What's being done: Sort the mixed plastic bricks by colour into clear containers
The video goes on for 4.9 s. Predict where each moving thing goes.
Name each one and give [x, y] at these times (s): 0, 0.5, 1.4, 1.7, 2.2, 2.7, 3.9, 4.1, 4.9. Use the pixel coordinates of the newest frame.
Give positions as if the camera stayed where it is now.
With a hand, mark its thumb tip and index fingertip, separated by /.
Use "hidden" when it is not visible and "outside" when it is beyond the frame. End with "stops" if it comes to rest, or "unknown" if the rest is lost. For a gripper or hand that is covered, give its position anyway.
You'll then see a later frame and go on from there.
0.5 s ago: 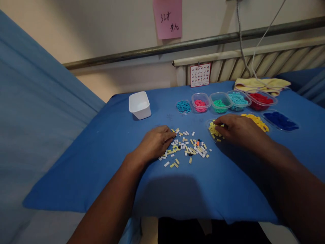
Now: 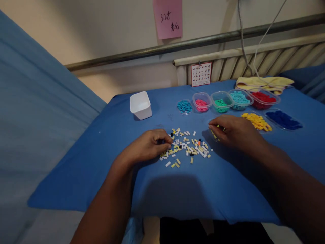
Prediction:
pale yellow brick: hidden hidden hidden [201, 129] [220, 123] hidden hidden hidden hidden
left hand: [172, 145]/[174, 146] [174, 147]/[179, 148] [194, 138]/[192, 136] [188, 134]/[186, 132] [162, 153]/[166, 150] [167, 150]/[169, 154] [193, 137]/[189, 137] [190, 139]/[191, 137] [165, 154]/[167, 158]
right hand: [213, 128]/[210, 128] [210, 131]/[207, 132] [192, 142]/[189, 141] [203, 132]/[202, 129] [219, 126]/[218, 124] [210, 131]/[208, 132] [192, 140]/[189, 138] [198, 136]/[195, 135] [214, 126]/[212, 125]

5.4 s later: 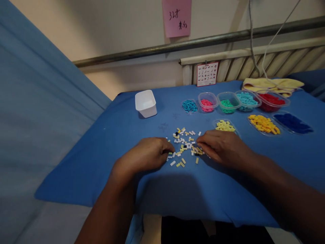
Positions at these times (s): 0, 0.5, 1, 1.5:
pale yellow brick: hidden hidden [204, 131] [224, 125]
left hand: [167, 155]/[176, 156] [171, 155]/[173, 159] [212, 134]/[202, 133] [188, 145]/[188, 143]
right hand: [200, 145]/[198, 146] [197, 152]/[196, 152] [206, 140]/[201, 132] [226, 128]/[222, 124]

